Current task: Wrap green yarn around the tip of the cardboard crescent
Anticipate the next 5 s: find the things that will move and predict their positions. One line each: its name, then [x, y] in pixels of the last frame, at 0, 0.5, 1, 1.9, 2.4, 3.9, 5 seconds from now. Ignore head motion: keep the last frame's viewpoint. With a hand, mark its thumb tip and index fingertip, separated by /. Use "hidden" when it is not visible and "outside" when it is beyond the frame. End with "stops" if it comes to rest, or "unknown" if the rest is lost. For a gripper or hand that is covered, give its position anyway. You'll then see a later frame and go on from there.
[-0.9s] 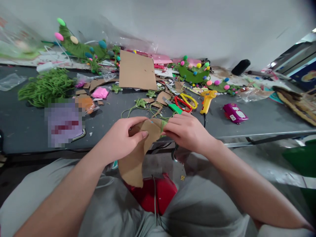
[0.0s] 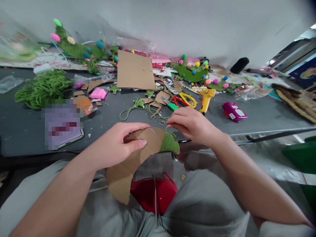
cardboard crescent with green-wrapped tip: [137, 155] [139, 153] [141, 139] [144, 134] [138, 160] [142, 134] [142, 153]
green yarn strand: [166, 129] [170, 124] [164, 122] [158, 121] [162, 137] [158, 118] [165, 133]
left hand: [148, 141]/[152, 129] [148, 142]/[154, 127] [146, 124]/[146, 110] [146, 119]/[142, 106] [150, 140]/[154, 129] [144, 117]/[143, 106] [154, 137]/[156, 127]
right hand: [171, 124]/[169, 127] [174, 120]/[171, 121] [166, 124]/[166, 128] [162, 128]/[158, 130] [167, 138]/[170, 141] [160, 127]/[157, 130] [168, 131]/[168, 134]

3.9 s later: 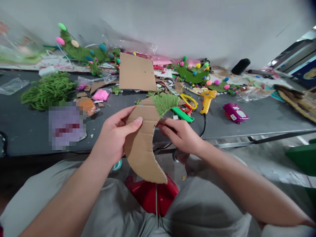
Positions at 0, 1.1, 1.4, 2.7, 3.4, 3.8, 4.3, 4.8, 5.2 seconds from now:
cardboard crescent with green-wrapped tip: [143, 135] [143, 154] [143, 154] [146, 141] [141, 155] [141, 153] [144, 143] [146, 136] [145, 143]
green yarn strand: [159, 119] [166, 134] [170, 129] [161, 127] [168, 130] [171, 126] [168, 125] [161, 121] [162, 128]
left hand: [145, 118]/[144, 108] [155, 138]/[157, 128] [157, 140]/[160, 129] [150, 127]/[149, 116] [158, 141]/[160, 131] [157, 139]/[160, 128] [152, 126]/[153, 114] [149, 120]/[147, 111] [152, 128]/[152, 117]
right hand: [161, 128]/[158, 131] [169, 132]/[169, 135] [174, 125]/[174, 128] [164, 132]/[164, 133] [170, 128]/[172, 129] [174, 123]/[175, 124] [172, 125]/[171, 130] [165, 129]/[161, 131] [165, 133]/[163, 134]

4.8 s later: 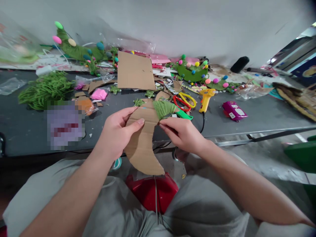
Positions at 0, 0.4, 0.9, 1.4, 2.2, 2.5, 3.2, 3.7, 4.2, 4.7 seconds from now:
cardboard crescent with green-wrapped tip: [144, 134] [144, 141] [138, 155] [141, 152] [147, 134] [146, 135] [142, 153] [143, 152] [146, 145] [146, 133]
green yarn strand: [159, 120] [161, 126] [166, 131] [171, 124] [162, 120] [161, 122] [166, 132] [170, 123] [171, 120] [161, 120]
left hand: [147, 119]/[145, 110] [150, 126]/[150, 116] [155, 140]/[159, 131] [156, 139]/[160, 126] [151, 118]/[149, 107] [149, 120]/[148, 108] [156, 137]/[158, 126] [156, 137]/[159, 125] [157, 131]/[157, 117] [151, 118]/[147, 107]
right hand: [164, 128]/[159, 130] [164, 132]/[162, 133] [167, 131]/[169, 132] [173, 120]/[174, 122] [164, 126]/[162, 130] [164, 128]/[163, 130] [170, 130]/[170, 132] [175, 122]/[174, 124] [172, 130]/[170, 125] [161, 125]/[161, 129]

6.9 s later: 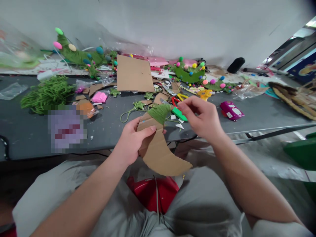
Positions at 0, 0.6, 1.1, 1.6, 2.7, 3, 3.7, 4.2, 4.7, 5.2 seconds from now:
cardboard crescent with green-wrapped tip: [158, 142] [159, 137] [155, 132] [154, 132] [151, 130] [151, 130] [155, 132] [159, 135] [159, 136] [157, 144]
green yarn strand: [167, 120] [168, 119] [161, 116] [158, 114] [157, 116] [157, 116] [161, 116] [167, 119] [166, 121] [164, 123]
yellow hot glue gun: [204, 95] [205, 96] [208, 102] [188, 117] [190, 115] [213, 100] [212, 101] stops
left hand: [158, 126]/[157, 120] [161, 124]/[158, 119] [155, 118]/[151, 115] [151, 119]/[147, 115] [148, 118]/[144, 114] [148, 118]/[143, 115] [154, 118]/[152, 114] [158, 121]/[156, 114] [159, 122]/[156, 114] [160, 127]/[160, 121]
right hand: [179, 105]/[179, 111] [197, 101]/[203, 105] [203, 105]/[198, 110] [178, 124]/[178, 127] [181, 122]/[182, 125] [205, 104]/[201, 110] unknown

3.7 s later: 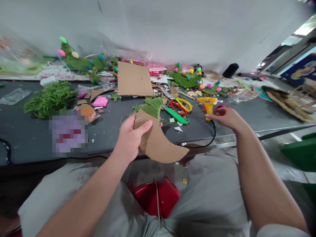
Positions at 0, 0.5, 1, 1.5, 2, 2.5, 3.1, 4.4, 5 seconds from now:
cardboard crescent with green-wrapped tip: [156, 135] [159, 138] [159, 138] [157, 146] [155, 144] [156, 143] [158, 140] [160, 142] [161, 142]
green yarn strand: [161, 120] [167, 122] [165, 124] [163, 126] [168, 123] [166, 126] stops
left hand: [154, 121]/[152, 118] [158, 124]/[155, 117] [158, 125]/[155, 118] [160, 130]/[159, 124] [159, 126]/[159, 120] [159, 127]/[158, 118] [159, 127]/[157, 122] [162, 129]/[159, 125] [163, 130]/[160, 126]

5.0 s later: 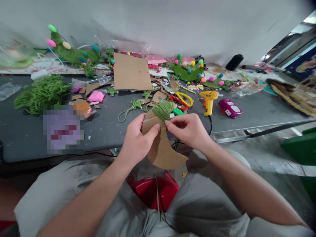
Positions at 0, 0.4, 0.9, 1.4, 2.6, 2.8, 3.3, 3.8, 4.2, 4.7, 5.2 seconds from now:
cardboard crescent with green-wrapped tip: [159, 138] [160, 138] [129, 131] [106, 140] [91, 153] [105, 156] [82, 155] [77, 156] [91, 111] [82, 92] [85, 113]
green yarn strand: [165, 122] [166, 122] [134, 112] [114, 119] [98, 128] [116, 131] [101, 118] [95, 119] [86, 78] [68, 64] [91, 88]
pile of green yarn: [43, 93] [43, 93] [43, 93] [43, 93] [43, 93] [43, 93] [43, 93] [36, 95] [68, 86] [104, 84] [119, 93]
left hand: [161, 125]/[158, 121] [162, 126]/[158, 122] [134, 114]/[131, 111] [114, 123]/[110, 116] [96, 136]/[93, 127] [108, 137]/[108, 130] [89, 125]/[98, 108] [82, 125]/[92, 110] [83, 90]/[89, 83] [72, 74]/[72, 68] [85, 93]/[90, 82]
right hand: [166, 123]/[168, 132] [167, 123]/[170, 133] [197, 102]/[203, 113] [170, 117]/[166, 112] [191, 110]/[192, 110] [172, 110]/[172, 113] [73, 101]/[63, 100] [56, 85]/[58, 87] [97, 74]/[101, 75] [122, 73]/[123, 76] [141, 89]/[139, 88]

